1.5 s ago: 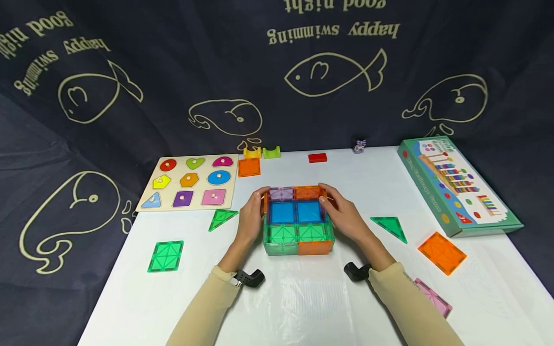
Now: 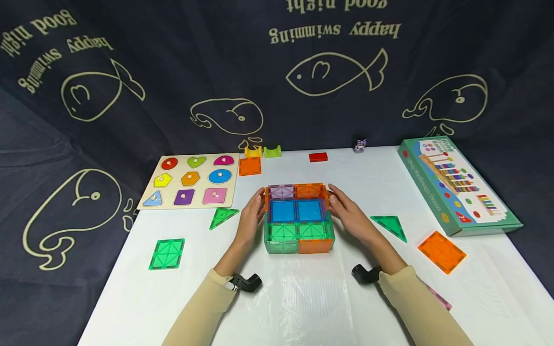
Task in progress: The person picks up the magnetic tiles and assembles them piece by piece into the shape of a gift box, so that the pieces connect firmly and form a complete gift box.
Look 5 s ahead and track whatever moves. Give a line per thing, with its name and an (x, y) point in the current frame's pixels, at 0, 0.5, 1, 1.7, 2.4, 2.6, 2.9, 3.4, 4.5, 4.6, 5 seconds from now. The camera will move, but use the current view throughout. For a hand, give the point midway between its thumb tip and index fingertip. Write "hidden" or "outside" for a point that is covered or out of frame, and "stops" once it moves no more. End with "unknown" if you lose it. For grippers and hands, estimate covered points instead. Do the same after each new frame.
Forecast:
green square magnetic tile: (167, 254) (167, 254) (167, 254) (167, 254) (171, 252) (169, 253) (168, 253) (166, 243) (273, 195) (279, 194) (283, 195)
left hand: (262, 193) (264, 194) (262, 194) (248, 218) (181, 244) (176, 251) (170, 253) (164, 244) (275, 196) (280, 195) (285, 195)

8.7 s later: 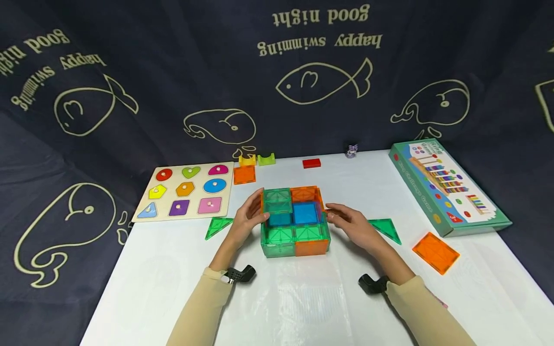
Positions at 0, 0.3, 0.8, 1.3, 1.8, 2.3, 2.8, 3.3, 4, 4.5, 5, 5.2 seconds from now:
orange square magnetic tile: (436, 253) (436, 253) (436, 253) (435, 250) (411, 233) (350, 204) (314, 197) (304, 200) stops
right hand: (329, 211) (347, 215) (409, 230) (432, 251) (408, 232) (349, 204) (312, 199) (301, 201) (304, 202) (328, 200) (380, 241) (396, 258)

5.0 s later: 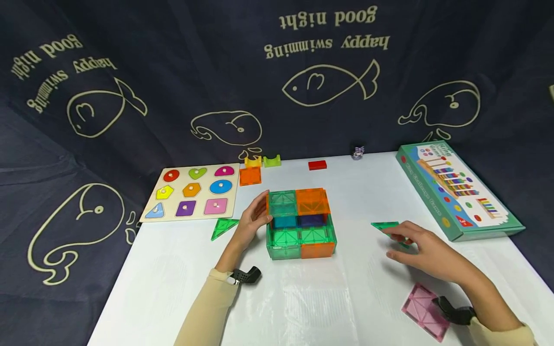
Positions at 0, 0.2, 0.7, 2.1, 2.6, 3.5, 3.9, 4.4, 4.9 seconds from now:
pink square magnetic tile: (426, 311) (426, 311) (427, 309) (377, 254) (372, 245) (327, 226) (316, 228) stops
right hand: (387, 244) (404, 262) (413, 293) (372, 256) (367, 247) (323, 231) (313, 233) stops

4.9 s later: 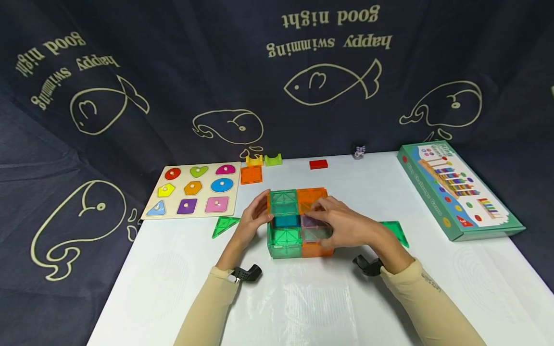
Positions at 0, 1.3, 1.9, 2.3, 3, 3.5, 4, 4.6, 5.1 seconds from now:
right hand: (312, 230) (297, 208) (295, 204) (296, 201) (318, 193) (317, 200) (311, 234) (307, 235) (305, 247)

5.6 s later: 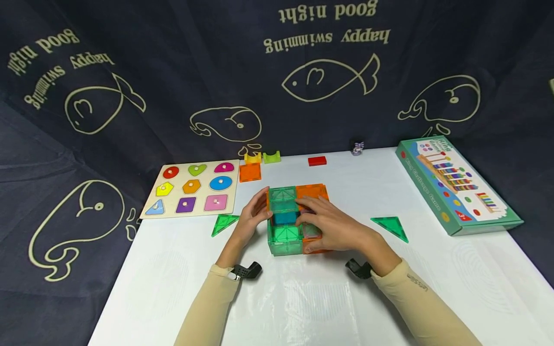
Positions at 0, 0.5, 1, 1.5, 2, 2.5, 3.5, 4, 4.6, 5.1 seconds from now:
orange square magnetic tile: (250, 172) (250, 172) (250, 172) (251, 172) (255, 171) (264, 184) (260, 185) (285, 217) (287, 226) (288, 226)
left hand: (269, 200) (269, 200) (275, 195) (257, 178) (257, 176) (264, 187) (258, 188) (283, 218) (288, 228) (280, 203)
right hand: (302, 242) (314, 199) (328, 191) stops

